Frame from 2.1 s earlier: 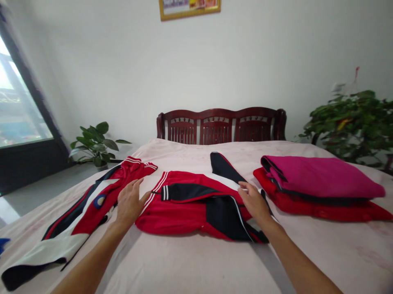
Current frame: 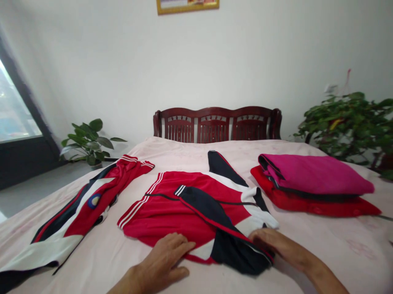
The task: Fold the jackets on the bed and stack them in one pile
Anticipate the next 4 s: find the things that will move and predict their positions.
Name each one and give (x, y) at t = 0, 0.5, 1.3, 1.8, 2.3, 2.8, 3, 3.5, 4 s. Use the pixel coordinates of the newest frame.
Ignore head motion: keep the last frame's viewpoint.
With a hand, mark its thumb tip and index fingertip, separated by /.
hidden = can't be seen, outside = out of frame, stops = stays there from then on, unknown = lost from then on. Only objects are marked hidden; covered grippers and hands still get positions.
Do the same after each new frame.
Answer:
red, navy and white track jacket: (198, 216) (198, 220) (199, 218) (199, 217) (199, 217) (199, 218) (200, 213) (203, 206) (202, 207)
left hand: (185, 266)/(195, 248) (195, 278)/(201, 282) (180, 240)/(179, 248) (156, 223)/(159, 213) (157, 223)/(159, 212) (151, 243)/(157, 219) (136, 240)/(143, 229) (146, 203)/(149, 205) (171, 210)/(174, 211)
right hand: (255, 231)/(250, 244) (249, 198)/(256, 202) unknown

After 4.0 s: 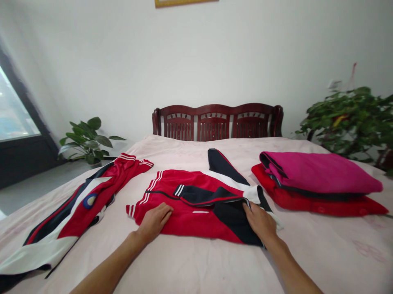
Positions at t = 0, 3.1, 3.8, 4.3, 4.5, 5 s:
left hand: (170, 210)/(173, 211) (137, 208)/(132, 207) (137, 201)/(136, 203) (153, 211)/(158, 198) (163, 220)/(168, 212) (159, 222)/(168, 212)
right hand: (245, 203)/(246, 206) (239, 231)/(237, 225) (239, 216)/(245, 222) (242, 210)/(247, 222) (242, 209)/(244, 218) (223, 225)/(221, 209)

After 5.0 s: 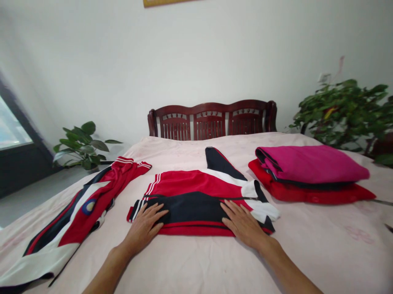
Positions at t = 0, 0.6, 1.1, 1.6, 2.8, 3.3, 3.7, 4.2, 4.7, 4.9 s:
red, navy and white track jacket: (200, 203) (199, 202) (200, 218) (199, 214) (199, 214) (196, 211) (196, 209) (199, 217) stops
left hand: (161, 223)/(169, 212) (142, 222)/(159, 210) (144, 240)/(153, 227) (178, 190)/(178, 184) (170, 187)/(167, 179) (158, 184)/(162, 175) (156, 181)/(158, 179) (155, 197)/(160, 196) (184, 210)/(188, 206) (194, 192)/(193, 195)
right hand: (223, 221)/(220, 206) (247, 226)/(229, 218) (240, 246)/(228, 234) (183, 228)/(178, 214) (222, 182)/(223, 177) (232, 176)/(237, 173) (232, 171)/(233, 172) (243, 190)/(241, 190) (239, 184)/(233, 181) (237, 187)/(231, 184)

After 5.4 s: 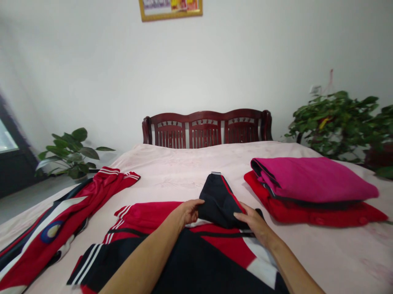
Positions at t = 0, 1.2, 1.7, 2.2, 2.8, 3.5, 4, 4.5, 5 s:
red, navy and white track jacket: (192, 243) (188, 255) (186, 250) (186, 250) (184, 258) stops
left hand: (206, 200)/(206, 203) (181, 191)/(187, 187) (134, 201)/(139, 191) (125, 207)/(124, 202) (141, 222)/(143, 208) (144, 226)/(144, 212) (118, 243)/(117, 228) (112, 249)/(114, 237) (111, 248)/(115, 238)
right hand: (234, 213)/(228, 201) (234, 220)/(227, 212) (228, 217)/(228, 221) (227, 213)/(226, 217) (205, 221)/(205, 208) (210, 243)/(213, 224) (210, 257)/(211, 234) (214, 256)/(214, 237) (215, 256)/(213, 238)

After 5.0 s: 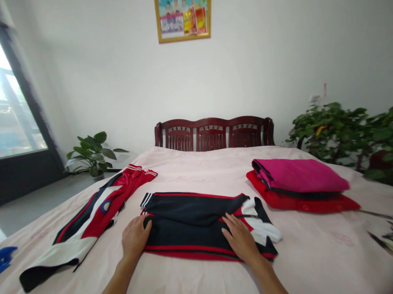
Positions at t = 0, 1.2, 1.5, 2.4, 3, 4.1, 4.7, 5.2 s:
left hand: (148, 220)/(149, 214) (148, 219)/(149, 215) (149, 219)/(149, 215) (149, 219)/(149, 215) (149, 219)/(149, 215) (159, 217)/(161, 208) (168, 209)/(165, 198) (168, 209)/(165, 198)
right hand: (224, 227)/(222, 217) (223, 228)/(222, 218) (224, 228)/(222, 218) (225, 230)/(218, 220) (216, 227)/(214, 220) (212, 222)/(211, 207) (231, 205)/(233, 197) (241, 205)/(239, 198)

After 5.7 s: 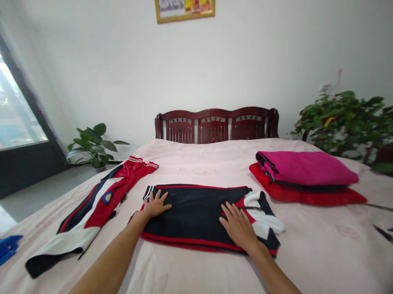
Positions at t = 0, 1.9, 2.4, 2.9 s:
left hand: (171, 205)/(167, 193) (150, 202)/(151, 206) (144, 200)/(145, 202) unknown
right hand: (220, 218)/(222, 206) (254, 203)/(255, 200) (255, 199)/(258, 201) (262, 199)/(264, 199)

